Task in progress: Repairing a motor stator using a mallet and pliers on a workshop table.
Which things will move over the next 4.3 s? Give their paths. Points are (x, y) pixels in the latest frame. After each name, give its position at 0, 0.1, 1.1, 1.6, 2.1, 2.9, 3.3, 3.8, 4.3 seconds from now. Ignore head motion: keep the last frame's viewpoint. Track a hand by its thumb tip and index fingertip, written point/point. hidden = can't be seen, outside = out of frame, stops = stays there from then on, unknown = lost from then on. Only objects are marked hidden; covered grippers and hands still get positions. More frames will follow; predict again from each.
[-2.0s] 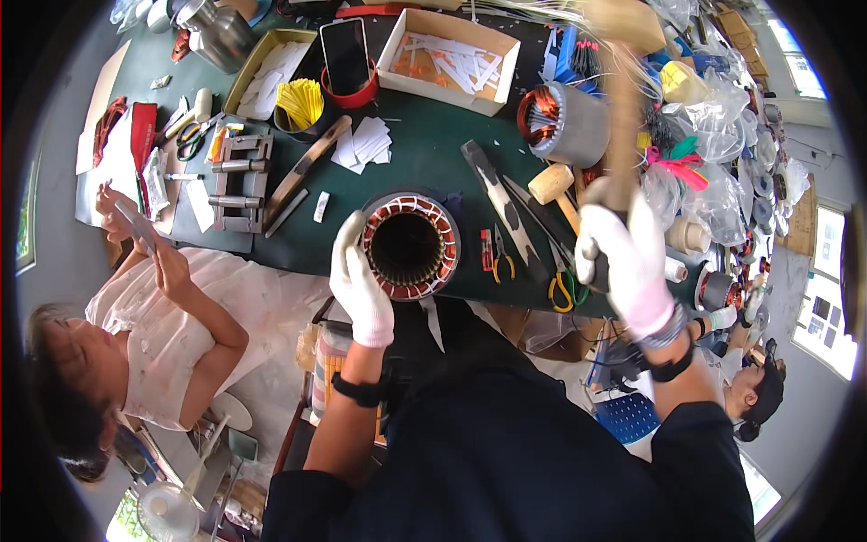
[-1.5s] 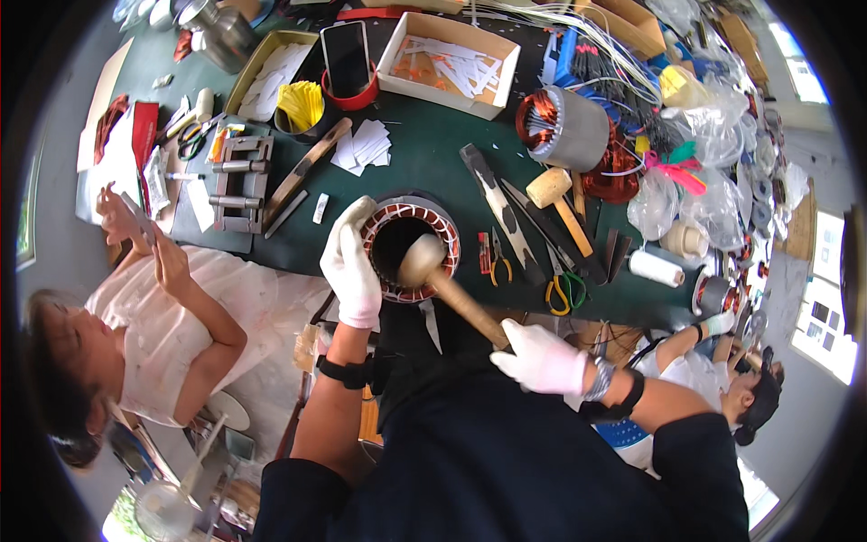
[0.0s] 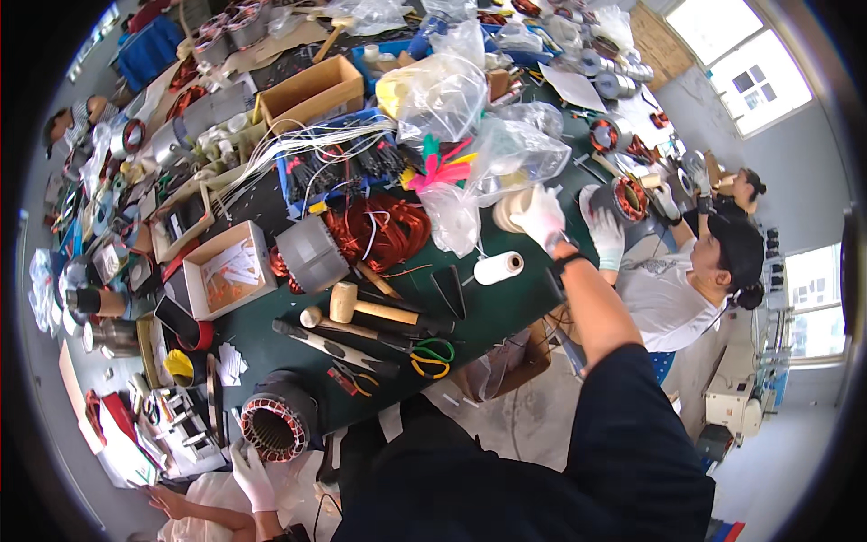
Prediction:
beige stepped forming plug: (515, 211) (502, 208) (296, 452) (246, 457) (249, 445) (248, 441) (248, 439) (275, 415) (258, 402)
white thread spool: (499, 268) (499, 268) (499, 268) (499, 268) (499, 268) (499, 268) (468, 297) (468, 256) (463, 254)
left hand: (247, 455)/(242, 448) (249, 461)/(244, 453) (281, 475)/(272, 462) (257, 475)/(249, 464) (297, 439)/(280, 422) (256, 438)/(254, 427) (275, 435)/(266, 420) (265, 444)/(261, 429) (268, 431)/(264, 432)
right hand: (503, 215)/(524, 187) (510, 221)/(529, 187) (345, 463)/(309, 436) (288, 463)/(246, 440) (281, 477)/(260, 455) (265, 464)/(253, 448) (449, 312)/(442, 290) (462, 262)/(473, 244) (320, 420)/(327, 390)

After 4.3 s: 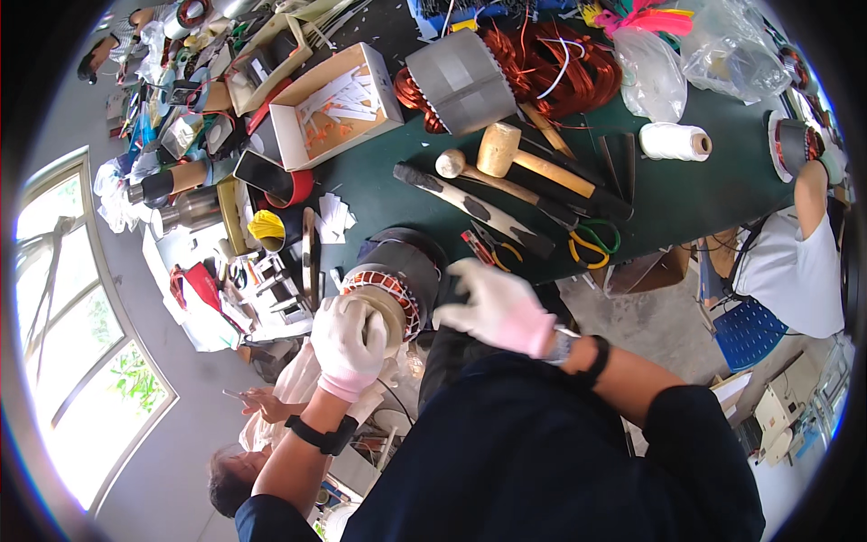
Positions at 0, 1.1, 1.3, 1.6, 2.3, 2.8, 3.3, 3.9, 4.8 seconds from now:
flat wooden stick with black tape: (473, 207) (473, 207) (465, 200) (438, 206) (400, 205) (389, 284) (426, 182) (420, 272) (410, 255)
left hand: (375, 317)/(369, 318) (372, 311)/(363, 311) (372, 308)/(364, 310) (374, 318)/(368, 318) (381, 330)/(380, 326) (376, 314)/(372, 315) (364, 309)/(361, 313) (375, 320)/(370, 308) (372, 322)/(355, 302)
right hand: (448, 309)/(463, 266) (435, 291)/(437, 247) (495, 233)/(502, 213) (474, 245)/(482, 227) (456, 263)/(456, 244) (450, 315)/(451, 299) (459, 277)/(461, 260) (466, 305)/(471, 286) (456, 300)/(461, 285)

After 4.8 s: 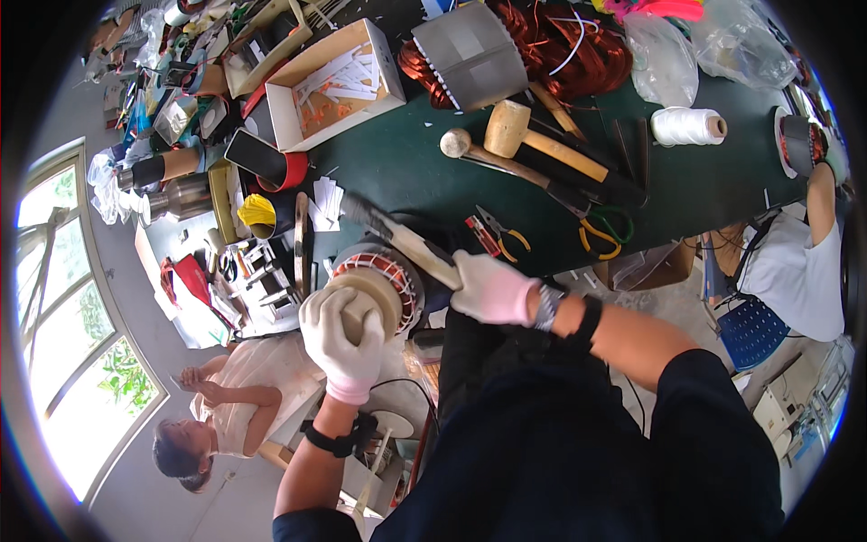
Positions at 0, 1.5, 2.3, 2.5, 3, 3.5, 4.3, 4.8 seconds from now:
beige stepped forming plug: (364, 304) (360, 307) (367, 306) (371, 319) (368, 314) (368, 320) (302, 371) (346, 392)
flat wooden stick with black tape: (410, 244) (393, 225) (393, 252) (391, 249) (383, 240) (417, 222) (409, 268) (412, 358)
left hand: (368, 315)/(350, 291) (364, 323)/(353, 299) (376, 309)/(347, 290) (391, 336)/(344, 295) (392, 328)/(344, 296) (398, 335)/(345, 309) (323, 377)/(275, 372) (365, 394)/(324, 391)
right hand: (460, 292)/(465, 278) (453, 265)/(457, 246) (451, 296)/(457, 275) (462, 276)/(467, 253) (462, 308)/(460, 270) (471, 295)/(485, 266) (478, 285)/(480, 268) (476, 344)/(471, 332)

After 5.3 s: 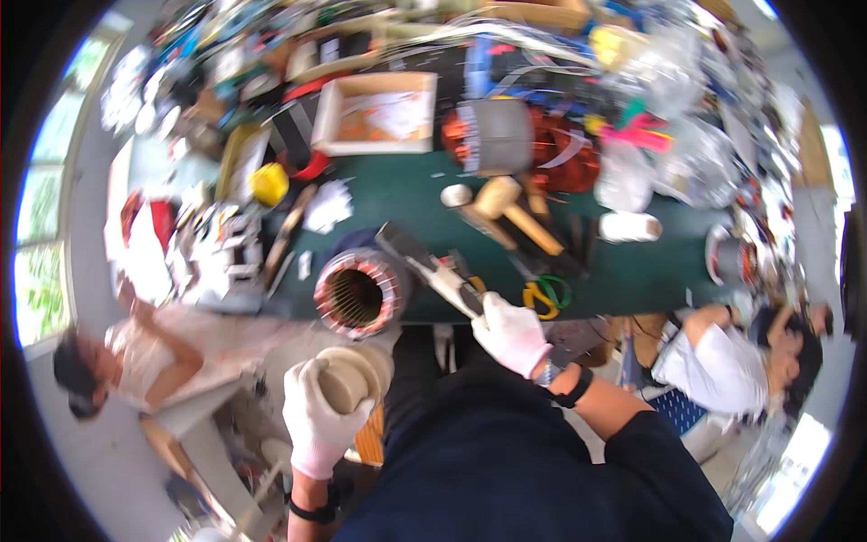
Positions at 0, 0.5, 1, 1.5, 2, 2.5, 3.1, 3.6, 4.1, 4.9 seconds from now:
motor stator with laced copper windings: (362, 291) (362, 291) (362, 291) (362, 291) (368, 298) (374, 301) (373, 295) (376, 286) (410, 265) (348, 285)
beige stepped forming plug: (352, 377) (595, 300) (619, 264) stops
flat wooden stick with black tape: (440, 278) (537, 367) (511, 285) (452, 247) (465, 260) stops
left hand: (358, 399)/(320, 362) (596, 325)/(624, 295) (600, 305)/(625, 269) (374, 378)/(371, 364) (330, 325)/(333, 316) (316, 313)/(319, 304) (333, 311)/(338, 305) (346, 308)/(354, 302) (367, 275)/(386, 270) (385, 307)/(367, 306)
right hand: (478, 319)/(487, 309) (544, 400)/(554, 394) (539, 350)/(548, 342) (491, 275)/(487, 261) (382, 314)/(385, 309) (522, 320)/(526, 298) (344, 344)/(353, 332) (350, 327)/(365, 323) (423, 273)/(444, 272) (407, 314)/(399, 311)

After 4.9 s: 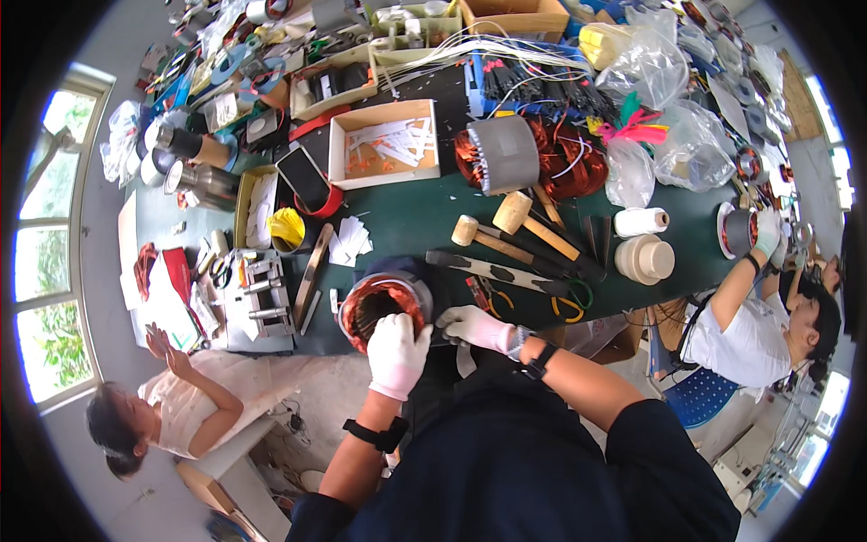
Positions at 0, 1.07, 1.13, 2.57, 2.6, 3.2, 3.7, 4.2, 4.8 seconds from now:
left hand: (427, 327)/(409, 328) (335, 374)/(339, 356) (313, 379)/(313, 361) (206, 376)/(205, 357) (204, 381)/(202, 362) (354, 330)/(346, 312) (371, 300)/(361, 285) (366, 307)/(357, 293) (371, 300)/(358, 287)
right hand: (446, 331)/(438, 329) (424, 330)/(418, 297) (408, 321)/(397, 284) (520, 200)/(506, 202) (540, 186)/(525, 186) (377, 326)/(381, 319) (507, 295)/(493, 296) (414, 303)/(417, 278) (516, 289)/(506, 285)

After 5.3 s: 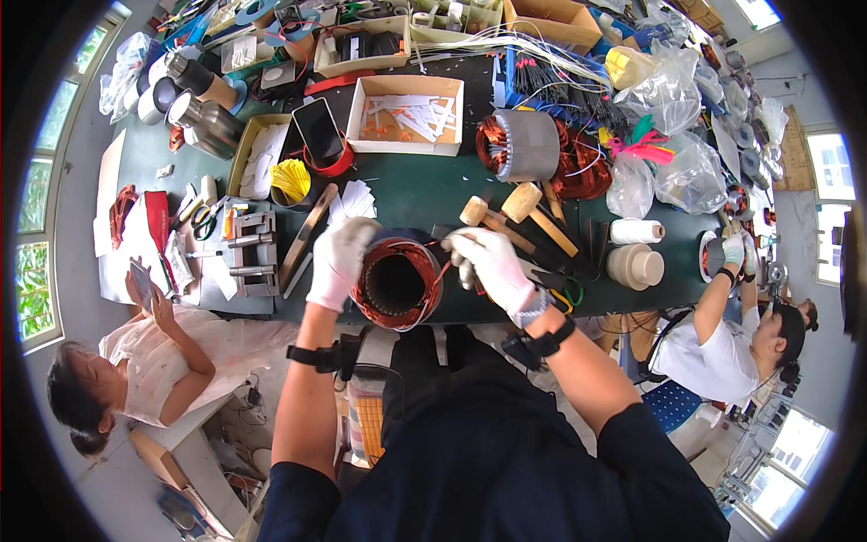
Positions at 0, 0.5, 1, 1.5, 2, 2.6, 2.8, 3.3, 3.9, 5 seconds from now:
motor stator with laced copper windings: (398, 280) (399, 279) (399, 279) (407, 273) (415, 262) (426, 270) (420, 273) (427, 273) (420, 275) (407, 275)
worn round-headed wooden mallet: (496, 225) (496, 225) (506, 223) (516, 296) (410, 311) (452, 271) (455, 151) (464, 283) (550, 127) (438, 303)
left hand: (368, 230)/(371, 224) (244, 321)/(219, 305) (396, 352)/(400, 341) (391, 321)/(349, 277) (405, 312)/(362, 270) (419, 312)/(371, 265) (422, 321)/(371, 276) (436, 319)/(378, 276) (426, 317)/(369, 285) (432, 314)/(364, 285)
right hand: (455, 239)/(446, 248) (547, 267)/(550, 259) (541, 250)/(547, 237) (560, 335)/(568, 317) (505, 305)/(496, 287) (544, 272)/(545, 252) (531, 253)/(532, 242) (540, 311)/(552, 295) (540, 265)/(546, 281) (488, 361)/(506, 358)

